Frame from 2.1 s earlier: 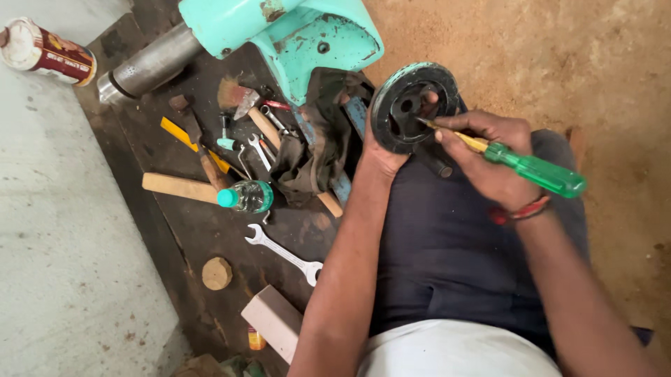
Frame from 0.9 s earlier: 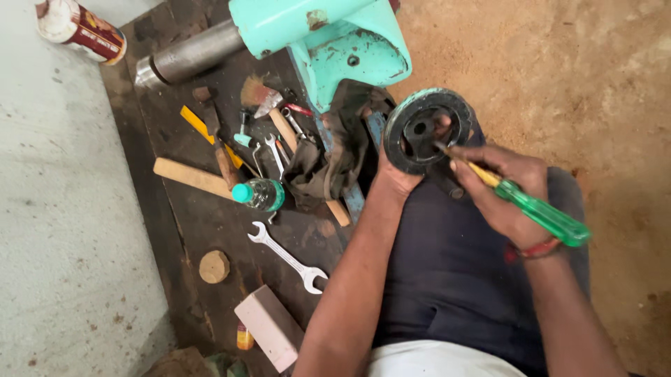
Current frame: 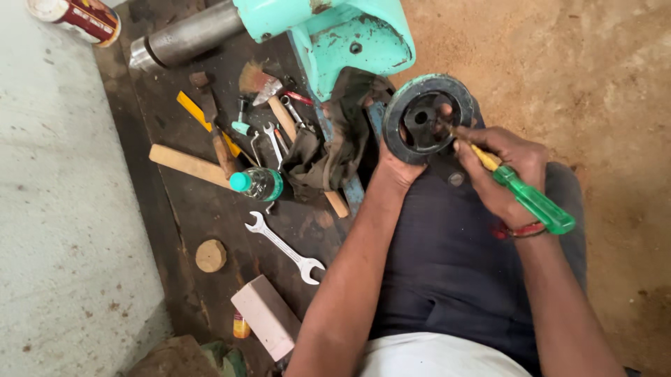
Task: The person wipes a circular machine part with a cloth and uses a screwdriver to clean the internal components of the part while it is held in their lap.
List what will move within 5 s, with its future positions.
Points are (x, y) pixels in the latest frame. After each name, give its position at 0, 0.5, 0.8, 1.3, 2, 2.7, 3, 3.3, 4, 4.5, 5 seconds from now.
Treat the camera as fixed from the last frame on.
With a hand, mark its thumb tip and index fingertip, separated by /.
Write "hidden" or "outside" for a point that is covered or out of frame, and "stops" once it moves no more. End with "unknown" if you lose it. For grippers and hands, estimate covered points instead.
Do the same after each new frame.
black metal handwheel: (428, 118) (433, 115) (430, 114) (434, 116) (435, 118) (435, 120) (437, 118) (437, 115) (439, 114) (442, 117) (443, 118)
green-handled screwdriver: (507, 178) (514, 180) (513, 180) (512, 180) (515, 167) (517, 168) (519, 166) (508, 167) (498, 178) (494, 183) (497, 187)
left hand: (404, 100)/(434, 98) (408, 98)/(441, 95) (408, 96)/(438, 94) (414, 95)/(444, 94) (414, 96)/(443, 98) (414, 95)/(444, 93) (418, 95)/(447, 96) (422, 92)/(448, 97) (417, 92)/(448, 94) (422, 92)/(452, 98) (420, 90)/(454, 98)
right hand: (462, 145)/(462, 133) (459, 148)/(459, 140) (460, 146)/(462, 137) (461, 141)/(461, 135) (464, 137)/(467, 128) (461, 136)/(461, 125) (458, 135)/(457, 127) (454, 132)/(454, 122) (449, 140)/(452, 129) (451, 138)/(457, 130) (446, 142)/(451, 136)

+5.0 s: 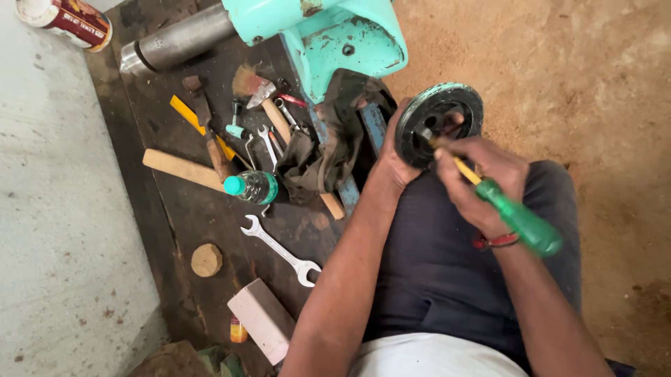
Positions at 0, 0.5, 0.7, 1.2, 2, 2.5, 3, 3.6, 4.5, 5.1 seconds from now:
green-handled screwdriver: (491, 192) (499, 188) (496, 186) (518, 181) (506, 174) (506, 174) (507, 174) (518, 168) (542, 152) (540, 161)
right hand: (440, 148)/(444, 142) (447, 155)/(450, 145) (449, 147)/(451, 140) (473, 131)/(477, 122) (456, 133)/(459, 122) (457, 136)/(459, 126) (459, 136)/(462, 122) (467, 129)/(473, 120) (481, 122)/(478, 125) (480, 137)/(473, 140)

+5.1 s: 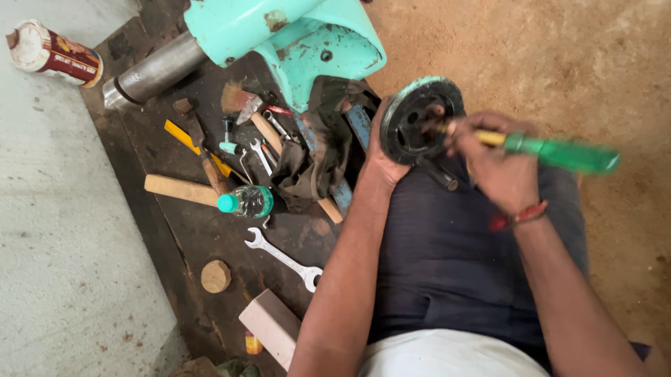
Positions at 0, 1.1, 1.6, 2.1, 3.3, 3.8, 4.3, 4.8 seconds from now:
green-handled screwdriver: (520, 143) (508, 153) (508, 155) (495, 159) (495, 160) (508, 169) (504, 172) (506, 176)
right hand: (459, 127)/(453, 130) (448, 130)/(442, 133) (449, 126)/(446, 137) (440, 130)/(438, 139) (437, 132)/(433, 139) (444, 149)/(444, 142) (442, 151)/(439, 139) (447, 156)/(444, 144)

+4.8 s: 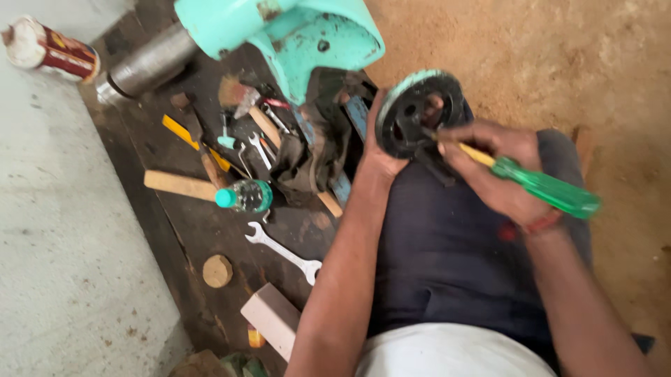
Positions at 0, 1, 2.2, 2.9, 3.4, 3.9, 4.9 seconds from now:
green-handled screwdriver: (510, 170) (518, 175) (528, 158) (512, 152) (528, 164) (508, 159) (520, 172)
left hand: (387, 87)/(424, 90) (383, 90)/(422, 89) (385, 90)/(419, 89) (389, 91)/(424, 94) (389, 90)/(420, 89) (400, 94)/(430, 92) (388, 86)/(420, 86)

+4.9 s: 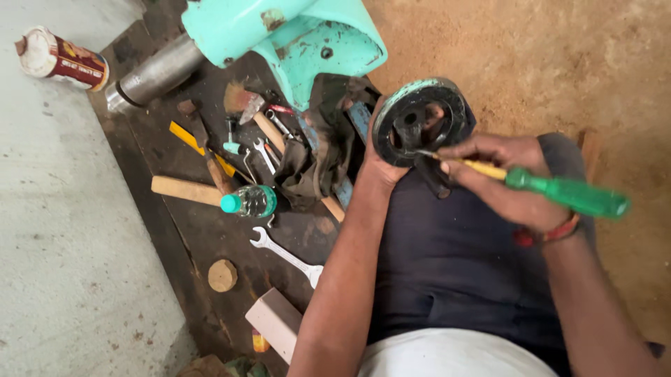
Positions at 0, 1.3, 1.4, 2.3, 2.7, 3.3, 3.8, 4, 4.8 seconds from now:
green-handled screwdriver: (521, 179) (516, 167) (514, 169) (522, 159) (513, 165) (518, 182) (508, 169) (503, 174) (499, 177)
right hand: (449, 167)/(446, 155) (452, 150)/(450, 139) (449, 150)/(448, 139) (454, 143)/(453, 138) (446, 144)/(449, 140) (454, 154)/(454, 143) (450, 139)/(452, 132) (450, 134)/(453, 128) (445, 140)/(448, 135)

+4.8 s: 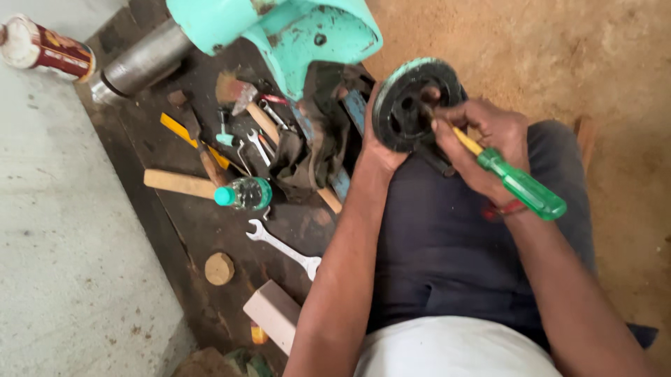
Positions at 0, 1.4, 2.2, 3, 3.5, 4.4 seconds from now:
green-handled screwdriver: (493, 161) (508, 151) (492, 149) (484, 166) (497, 167) (487, 159)
left hand: (383, 80)/(418, 81) (379, 81)/(417, 81) (397, 83)/(424, 80) (390, 79)/(427, 83) (397, 79)/(428, 80) (391, 81)/(431, 84)
right hand: (438, 125)/(441, 119) (439, 139)/(437, 128) (425, 120)/(429, 109) (430, 134)/(431, 117) (432, 134)/(433, 125) (429, 114)/(432, 104)

